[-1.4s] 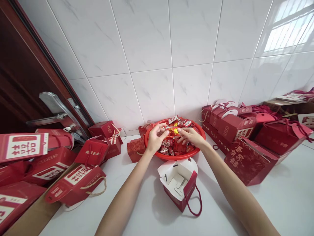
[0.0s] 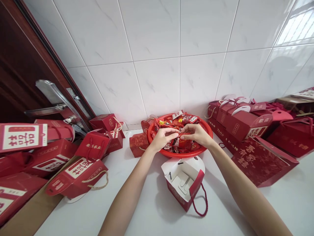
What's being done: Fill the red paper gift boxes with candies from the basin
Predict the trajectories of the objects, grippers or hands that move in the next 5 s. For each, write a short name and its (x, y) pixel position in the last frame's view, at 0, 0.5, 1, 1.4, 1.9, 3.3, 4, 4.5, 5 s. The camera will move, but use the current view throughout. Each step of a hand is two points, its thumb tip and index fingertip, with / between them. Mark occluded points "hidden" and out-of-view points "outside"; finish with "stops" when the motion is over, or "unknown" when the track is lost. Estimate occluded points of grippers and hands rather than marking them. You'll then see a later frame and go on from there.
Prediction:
handful of red and white wrapped candies: (181, 135) (181, 137) (181, 136) (182, 136) (184, 136) (188, 131) (187, 130) (185, 125) (184, 125)
left hand: (181, 135)/(181, 133) (179, 133)/(179, 130) (177, 132)/(178, 131) (178, 132)/(178, 129) (179, 132)/(179, 131) (178, 144)/(176, 138) (176, 132)/(177, 132) (183, 128)/(181, 126) (178, 126)/(177, 123)
right hand: (180, 138)/(182, 133) (181, 135)/(183, 133) (182, 134)/(182, 134) (183, 131)/(184, 132) (183, 128)/(186, 131) (186, 127)/(187, 127) (185, 127)/(187, 128) (184, 128)/(185, 124) (187, 128)/(185, 123)

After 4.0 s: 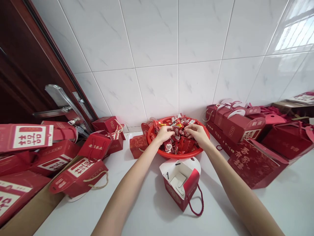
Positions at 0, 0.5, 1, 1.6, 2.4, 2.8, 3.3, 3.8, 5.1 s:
handful of red and white wrapped candies: (184, 132) (183, 127) (182, 127) (182, 128) (187, 124) (187, 124) (187, 125) (188, 125) (189, 128)
left hand: (174, 134)/(176, 134) (181, 130)/(179, 128) (177, 128)/(176, 125) (182, 130)/(181, 129) (174, 137)/(175, 131) (173, 133)/(176, 125) (168, 132)/(175, 121) (167, 136)/(176, 129) (180, 131)/(178, 129)
right hand: (183, 130)/(185, 130) (181, 130)/(183, 127) (185, 130)/(183, 126) (181, 132)/(182, 128) (187, 127)/(188, 125) (186, 128)/(188, 125) (185, 127)/(189, 124) (188, 126)/(190, 127) (188, 124)/(190, 125)

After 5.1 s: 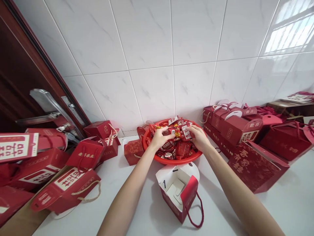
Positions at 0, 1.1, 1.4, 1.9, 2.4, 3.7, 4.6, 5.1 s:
handful of red and white wrapped candies: (186, 132) (188, 135) (189, 136) (189, 135) (189, 134) (190, 134) (190, 136) (182, 151)
red wrapped candy: hidden hidden hidden hidden hidden (170, 141) (178, 171) (179, 200)
left hand: (177, 135)/(175, 133) (157, 129)/(158, 125) (151, 131)/(155, 128) (160, 130)/(159, 126) (161, 129)/(162, 126) (172, 141)/(170, 143) (173, 167)/(173, 167) (163, 184)/(163, 177)
right hand: (185, 128)/(187, 129) (183, 130)/(186, 127) (183, 131)/(186, 128) (183, 131)/(186, 128) (184, 131)/(186, 127) (184, 130)/(187, 127) (183, 133)/(185, 127) (176, 157)/(175, 155)

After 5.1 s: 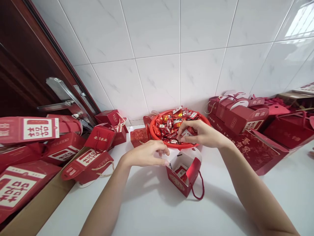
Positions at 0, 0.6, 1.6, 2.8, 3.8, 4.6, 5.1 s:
red paper gift box with cord handles: (184, 172) (184, 172) (184, 172) (181, 175) (179, 183) (179, 179) (174, 185)
handful of red and white wrapped candies: (187, 134) (198, 124) (196, 123) (181, 177) hidden hidden hidden
left hand: (169, 162)/(169, 158) (168, 138)/(173, 134) (175, 130)/(176, 127) (174, 184)/(171, 171) (178, 185)/(177, 170) (180, 172)/(179, 164) (175, 161)/(179, 143)
right hand: (182, 140)/(180, 138) (192, 121)/(191, 118) (191, 121)/(188, 117) (194, 170)/(195, 160) (194, 179)/(193, 179) (205, 183)/(199, 174) (189, 158)/(190, 154)

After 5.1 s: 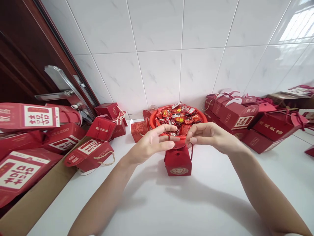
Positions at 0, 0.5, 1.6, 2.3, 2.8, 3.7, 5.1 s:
red paper gift box with cord handles: (178, 161) (184, 169) (246, 144) stops
red paper gift box with cord handles: (101, 129) (101, 129) (101, 129) (101, 129) (104, 128) (180, 167) (170, 172)
left hand: (177, 145)/(179, 132) (188, 180)/(194, 136) (171, 139)/(174, 129) (134, 115)/(132, 112) (112, 123)/(98, 113) (176, 184)/(181, 157) (158, 162)/(174, 148)
right hand: (189, 142)/(189, 141) (179, 147)/(177, 150) (261, 125)/(263, 130) (243, 126)/(248, 127) (233, 129)/(232, 129) (187, 152)/(190, 153) unknown

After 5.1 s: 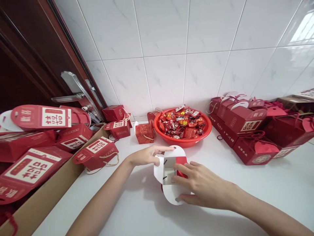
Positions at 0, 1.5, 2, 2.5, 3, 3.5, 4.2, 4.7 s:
red paper gift box with cord handles: (173, 175) (179, 163) stops
handful of red patterned candy packets: hidden hidden hidden hidden (179, 121) (191, 116) (184, 117) (187, 119)
left hand: (161, 164)/(177, 150) (180, 141)/(176, 134) (179, 140)/(179, 131) (179, 138)/(181, 134) (180, 125)/(177, 118) (179, 116)/(177, 115) (180, 118)/(181, 114) (180, 123)/(181, 116)

